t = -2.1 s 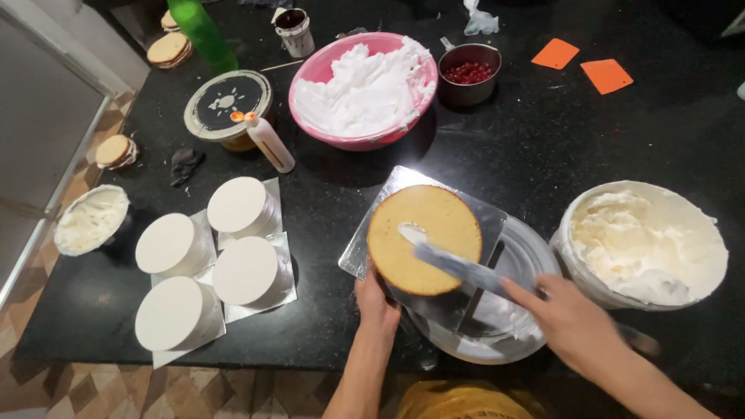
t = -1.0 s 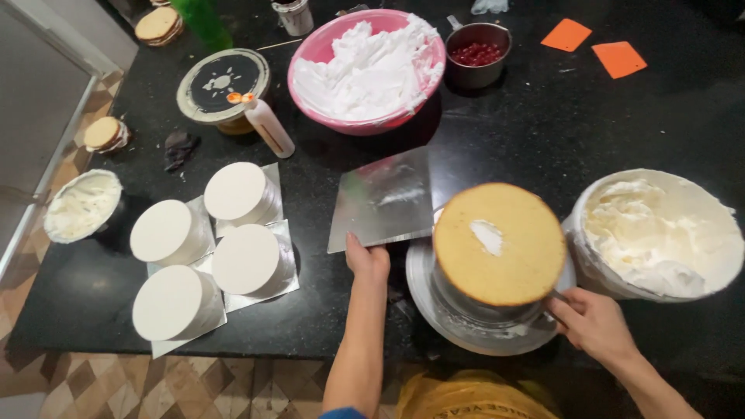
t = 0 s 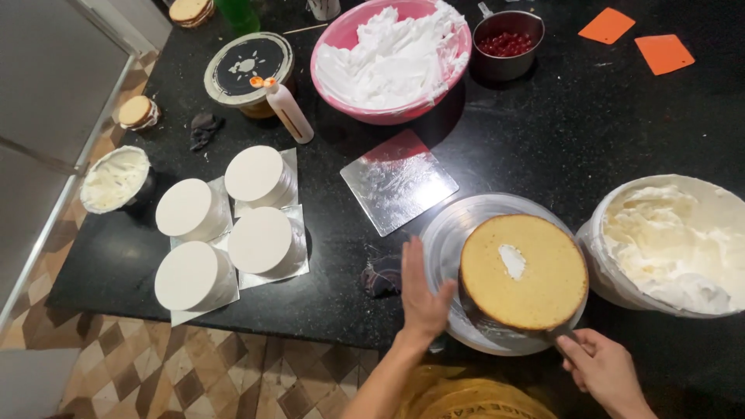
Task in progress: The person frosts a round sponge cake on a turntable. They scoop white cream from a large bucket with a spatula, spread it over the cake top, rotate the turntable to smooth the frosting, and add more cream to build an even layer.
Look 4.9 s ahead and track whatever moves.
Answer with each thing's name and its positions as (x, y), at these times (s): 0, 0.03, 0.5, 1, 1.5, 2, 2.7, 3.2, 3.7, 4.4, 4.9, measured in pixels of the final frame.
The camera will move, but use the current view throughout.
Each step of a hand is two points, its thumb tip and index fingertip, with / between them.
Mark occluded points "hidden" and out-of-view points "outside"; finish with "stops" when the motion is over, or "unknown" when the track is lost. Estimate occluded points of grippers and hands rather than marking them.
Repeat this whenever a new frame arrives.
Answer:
round sponge cake: (523, 272) (523, 274) (514, 264) (489, 252) (480, 255) (480, 255) (480, 255) (522, 291) (517, 292) stops
long metal spatula with dark handle: (561, 336) (561, 338) (560, 337) (531, 328) (636, 418) (624, 350) (627, 345) stops
round metal turntable: (501, 275) (501, 275) (501, 275) (501, 275) (473, 263) (476, 270) (504, 293) (514, 298) stops
left hand: (451, 280)/(416, 241) (459, 286)/(424, 244) (494, 321)/(456, 258) (486, 316)/(464, 264) (411, 233)/(394, 216) (464, 354)/(475, 352) (446, 342)/(447, 341) (456, 277)/(436, 254) (465, 272)/(444, 248) (463, 266)/(448, 242) (452, 270)/(436, 248)
right hand: (562, 340)/(564, 345) (560, 340)/(563, 346) (558, 351)/(561, 355) (529, 337)/(530, 346) outside (625, 387)/(622, 358) (605, 346)/(608, 321) (593, 282)/(584, 257) (587, 286)/(571, 261) (574, 290)/(568, 265) (581, 288)/(569, 260)

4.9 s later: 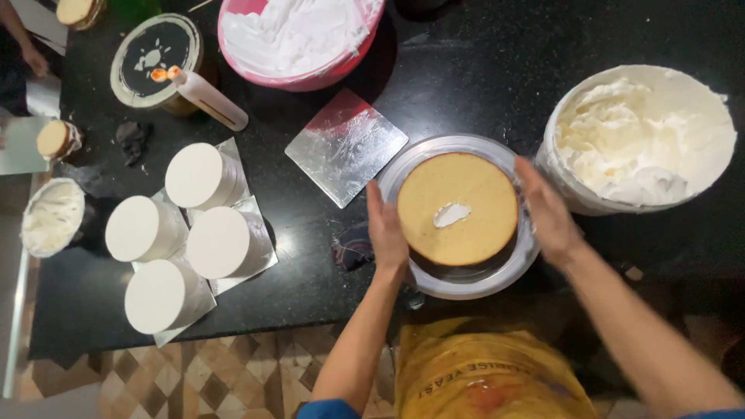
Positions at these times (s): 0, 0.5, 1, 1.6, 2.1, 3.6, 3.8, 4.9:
round sponge cake: (458, 209) (464, 221) (421, 181) stops
long metal spatula with dark handle: (569, 237) (569, 237) (569, 237) (569, 237) (539, 238) (381, 283) (476, 349) (657, 135)
round metal turntable: (459, 216) (460, 228) (468, 227) (440, 200) (432, 203) (420, 187) stops
large white bucket of cream: (638, 140) (638, 140) (638, 140) (638, 140) (638, 140) (638, 140) (638, 140) outside
dark cloth with reddish stitching: (353, 249) (353, 249) (353, 249) (353, 249) (353, 249) (324, 295) (287, 229) (412, 200)
left hand: (396, 204)/(377, 184) (436, 223)/(398, 186) (398, 176)/(390, 176) (475, 326)/(477, 300) (423, 278)/(431, 279) (372, 251)/(362, 248) (319, 219)/(300, 215) (519, 152)/(503, 136)
right hand: (523, 189)/(512, 160) (495, 219)/(514, 168) (554, 246)/(573, 184) (566, 281)/(585, 232) (559, 276)/(549, 238) (418, 307)/(418, 288) (492, 361)/(494, 362) (635, 154)/(628, 146)

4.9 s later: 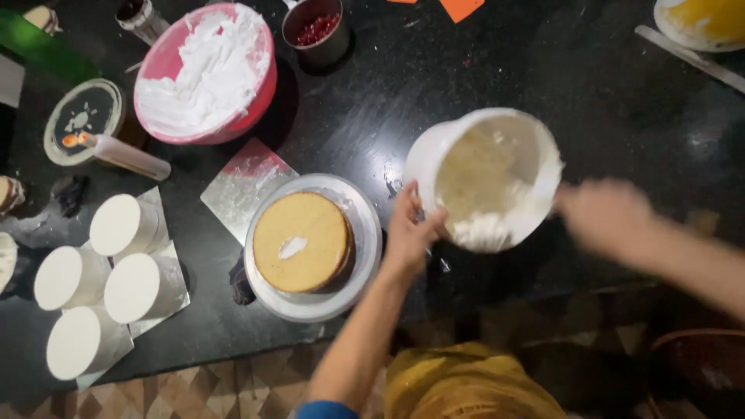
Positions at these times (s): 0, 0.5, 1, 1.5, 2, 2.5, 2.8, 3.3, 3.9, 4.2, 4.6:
long metal spatula with dark handle: (559, 200) (554, 192) (550, 183) (534, 203) (550, 203) (544, 210) (547, 220) (539, 248) (558, 278) (629, 268) (563, 265)
large white bucket of cream: (485, 179) (492, 204) (503, 180) (497, 175) (507, 176) (511, 186) (502, 183) (492, 195) (477, 180) (488, 196) (496, 210)
left hand: (442, 212)/(426, 197) (445, 227)/(438, 224) (458, 226)/(440, 207) (457, 226)/(446, 207) (463, 229)/(457, 221) (470, 232)/(460, 223) (465, 231)/(453, 227) (463, 232)/(448, 230) (440, 219)/(431, 222) (449, 226)/(440, 222) (457, 240)/(444, 231)
right hand: (563, 211)/(559, 201) (551, 184)/(546, 173) (540, 228)/(535, 230) (529, 237)/(530, 244) (542, 250)/(540, 256) (540, 247)/(535, 252) (544, 242)/(533, 241) (541, 241)/(538, 235) (571, 288)/(555, 280) (653, 279)/(629, 265) (585, 269)/(567, 264)

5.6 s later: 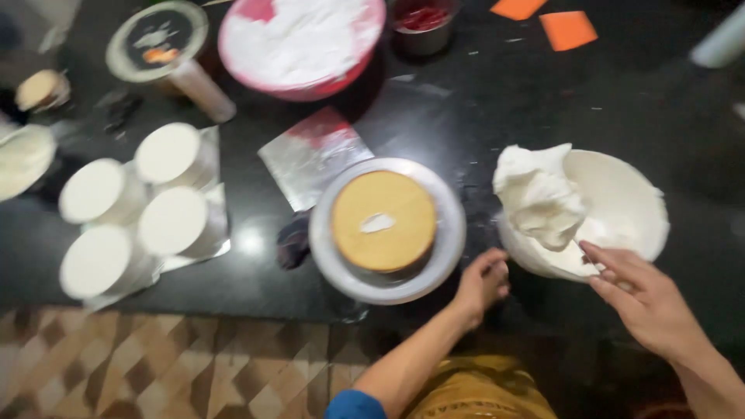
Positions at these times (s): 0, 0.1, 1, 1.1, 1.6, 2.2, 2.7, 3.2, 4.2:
long metal spatula with dark handle: (588, 253) (553, 225) (487, 249) (464, 295) (489, 265) (493, 283) (506, 269) (506, 278) (498, 293)
round metal turntable: (387, 230) (387, 230) (406, 249) (405, 249) (405, 256) (416, 255) (422, 254) (422, 252) (421, 247)
left hand: (499, 267)/(500, 260) (477, 295)/(484, 289) (386, 315)/(397, 320) (380, 310)/(391, 317) (391, 323)/(402, 329) (391, 316)/(399, 323) (385, 307)/(394, 315) (401, 317)/(410, 326) (423, 339)/(437, 340)
right hand: (589, 281)/(581, 247) (561, 269)/(549, 231) (486, 299)/(475, 272) (475, 307)/(462, 278) (485, 301)/(472, 279) (498, 306)/(484, 285) (509, 312)/(498, 292) (518, 308)/(505, 291) (509, 315)/(499, 290)

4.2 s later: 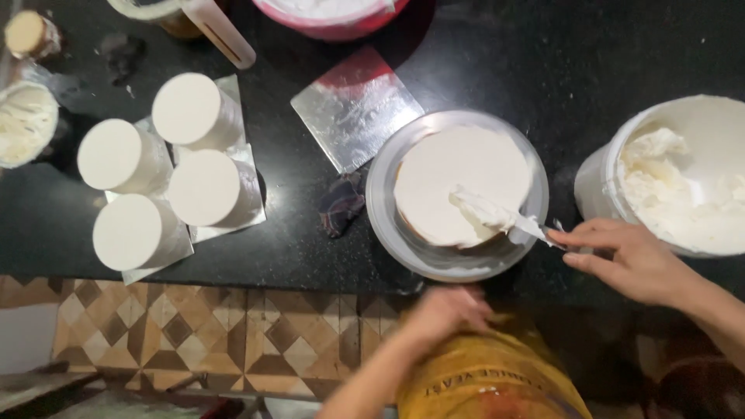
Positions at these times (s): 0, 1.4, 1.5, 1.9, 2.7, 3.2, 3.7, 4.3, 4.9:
long metal spatula with dark handle: (549, 237) outside outside outside (476, 235) (476, 222) (482, 134) outside outside
round metal turntable: (456, 196) (426, 189) (426, 189) (426, 189) (454, 209) (464, 212) (467, 211) (441, 191) (441, 191)
left hand: (465, 293)/(478, 292) (537, 278)/(540, 263) (591, 270)/(584, 249) (663, 246)/(641, 215) (435, 268)/(443, 270) (431, 264)/(442, 261) (418, 261)/(425, 268) (677, 230)/(656, 207) (534, 253)/(524, 239)
right hand: (565, 261)/(549, 234) outside unknown

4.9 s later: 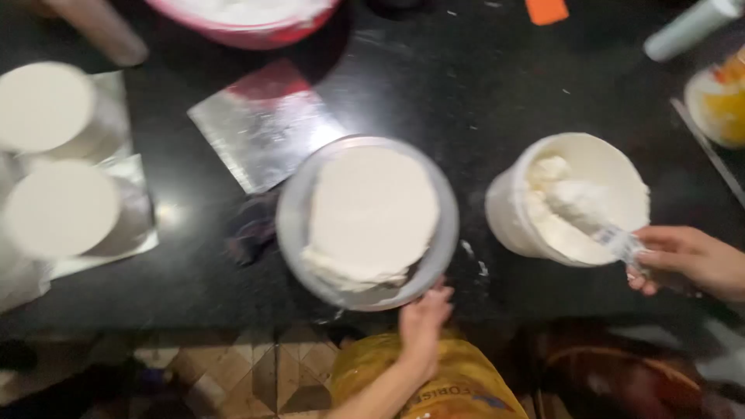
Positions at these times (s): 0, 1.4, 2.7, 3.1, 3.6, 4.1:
long metal spatula with dark handle: (638, 253) (489, 169) (576, 255) (409, 264) (384, 250) (538, 161)
round metal turntable: (367, 222) (401, 228) (419, 237) (408, 252) (412, 255) (392, 228)
left hand: (442, 290)/(437, 276) (333, 277)/(345, 281) (356, 291)/(369, 293) (355, 302)/(365, 309) (347, 291)/(356, 303) (321, 278)/(333, 284)
right hand: (633, 250)/(621, 248) (499, 192)/(466, 171) (582, 270)/(562, 260) (381, 303)/(380, 284) (402, 314)/(384, 301) (565, 176)/(532, 153)

